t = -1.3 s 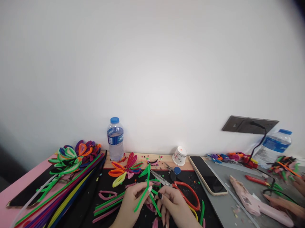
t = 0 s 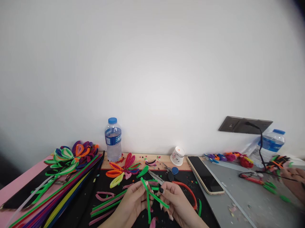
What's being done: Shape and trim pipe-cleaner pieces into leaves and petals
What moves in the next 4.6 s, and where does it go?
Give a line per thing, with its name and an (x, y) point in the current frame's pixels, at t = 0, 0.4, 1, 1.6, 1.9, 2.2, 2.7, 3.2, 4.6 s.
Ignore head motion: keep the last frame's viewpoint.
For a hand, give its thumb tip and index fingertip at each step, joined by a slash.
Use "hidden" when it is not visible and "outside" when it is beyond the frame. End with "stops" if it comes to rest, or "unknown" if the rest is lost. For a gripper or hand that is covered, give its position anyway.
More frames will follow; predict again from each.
green pipe-cleaner piece: (148, 193) (151, 197) (151, 201) (153, 199) (149, 193) (149, 191) (149, 190) (150, 192) (153, 193)
left hand: (148, 183)/(148, 188) (153, 189)/(149, 193) (157, 194)/(153, 204) (158, 197)/(155, 200) (152, 188)/(150, 190) (151, 186)/(149, 188) (151, 186)/(149, 188) (151, 188)/(150, 190) (156, 193)/(151, 195)
right hand: (161, 187)/(161, 194) (162, 186)/(163, 194) (163, 187)/(158, 195) (164, 182)/(164, 194) (155, 202)/(159, 193) (157, 215)/(155, 205) (159, 201)/(160, 203) (160, 190)/(163, 198) (164, 181)/(167, 194)

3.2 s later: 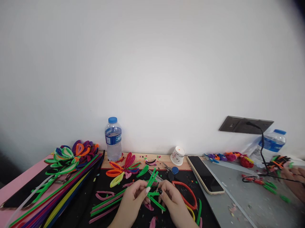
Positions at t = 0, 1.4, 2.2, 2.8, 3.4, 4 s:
green pipe-cleaner piece: (150, 191) (153, 193) (149, 184) (154, 188) (156, 196) (158, 200)
left hand: (151, 187)/(150, 190) (156, 193)/(152, 194) (149, 183)/(147, 183) (154, 189)/(151, 194) (159, 200)/(156, 215) (160, 210)/(157, 224)
right hand: (160, 189)/(163, 198) (165, 181)/(167, 193) (160, 188)/(159, 190) (160, 186)/(160, 196) (159, 189)/(161, 199) (155, 196)/(160, 203)

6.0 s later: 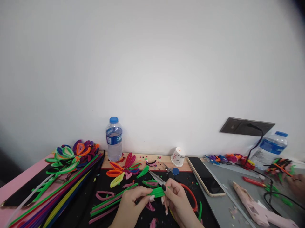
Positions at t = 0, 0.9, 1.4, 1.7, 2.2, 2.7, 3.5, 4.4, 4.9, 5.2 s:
green pipe-cleaner piece: (157, 192) (156, 193) (156, 193) (156, 190) (156, 199) (157, 203) (155, 215) (156, 209) (154, 210) (154, 211)
left hand: (152, 196)/(155, 199) (154, 192)/(153, 188) (153, 190)/(154, 187) (152, 188)/(151, 188) (156, 197)/(159, 203) (159, 203)/(156, 221) (159, 223)/outside (164, 213)/(161, 223) (162, 210)/(160, 221) (162, 210)/(160, 220)
right hand: (164, 185)/(166, 192) (162, 188)/(164, 195) (163, 188)/(165, 196) (163, 186)/(165, 193) (157, 194)/(161, 200) (157, 195)/(163, 201) (157, 206)/(159, 205) (156, 198)/(160, 199) (155, 203)/(160, 206) (157, 204)/(160, 207)

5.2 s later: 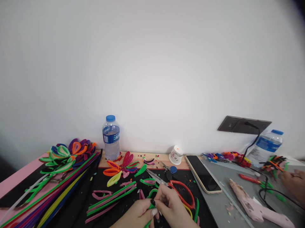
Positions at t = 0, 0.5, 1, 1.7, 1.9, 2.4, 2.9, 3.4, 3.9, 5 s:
green pipe-cleaner piece: (151, 209) (151, 210) (153, 210) (154, 200) (153, 195) (144, 183) (141, 178) (139, 175) (140, 177) (143, 178)
scissors with red and yellow handles: (169, 185) (169, 185) (169, 185) (169, 185) (169, 185) (170, 187) (165, 183) (159, 193) (158, 195) (163, 194)
left hand: (160, 209)/(157, 218) (158, 204)/(153, 220) (161, 209)/(152, 225) (156, 199)/(154, 216) (153, 193)/(151, 209) (145, 184)/(143, 197) (142, 180)/(140, 193) (139, 179)/(138, 191) (139, 181)/(137, 193) (144, 179)/(143, 189)
right hand: (154, 203)/(157, 205) (153, 197)/(158, 202) (156, 199)/(159, 213) (155, 196)/(154, 204) (164, 187)/(165, 195) (184, 204)/(178, 195) (165, 195)/(172, 194) (162, 213)/(165, 205) (162, 209)/(164, 209) (166, 208)/(170, 208)

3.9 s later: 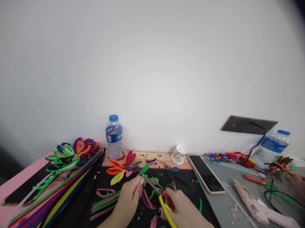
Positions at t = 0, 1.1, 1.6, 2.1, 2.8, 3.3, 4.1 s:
green pipe-cleaner piece: (143, 177) (146, 177) (146, 191) (146, 185) (145, 177) (146, 181) (147, 180)
scissors with red and yellow handles: (162, 194) (166, 194) (168, 202) (167, 201) (167, 193) (164, 199) (166, 197)
left hand: (142, 180)/(140, 193) (147, 178)/(146, 188) (143, 193)/(131, 203) unknown
right hand: (165, 209)/(167, 209) (169, 207)/(173, 208) (174, 217)/(181, 210) (173, 217)/(172, 205) (168, 203)/(173, 211) (165, 210)/(170, 216) (168, 209)/(172, 212)

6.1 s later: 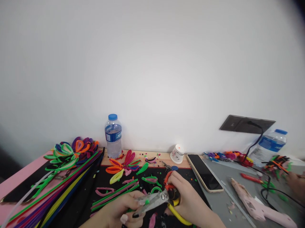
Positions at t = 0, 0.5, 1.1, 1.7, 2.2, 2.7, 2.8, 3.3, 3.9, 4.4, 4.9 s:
green pipe-cleaner piece: (146, 202) (144, 182) (143, 175) (146, 179) (148, 180) (144, 197) (142, 206) (145, 188) (141, 172) (144, 176) (144, 177)
scissors with red and yellow handles: (168, 196) (169, 189) (166, 193) (168, 192) (169, 191) (167, 202) (166, 206) (167, 191) stops
left hand: (141, 204)/(137, 213) (142, 186)/(138, 194) (144, 178)/(142, 191) (144, 183)/(140, 196) (148, 181)/(147, 195) (141, 206)/(132, 214) (138, 208)/(127, 220) (143, 194)/(138, 202) (141, 179)/(141, 188) (143, 183)/(144, 191) (144, 181)/(140, 196)
right hand: (170, 207)/(170, 194) (169, 204)/(172, 188) (168, 207)/(175, 202) (168, 207)/(177, 200) (169, 207)/(177, 198) (165, 225)/(175, 206) (165, 227)/(175, 210) (172, 218)/(167, 188) (171, 211)/(177, 200) (167, 213)/(174, 203) (166, 209)/(175, 204)

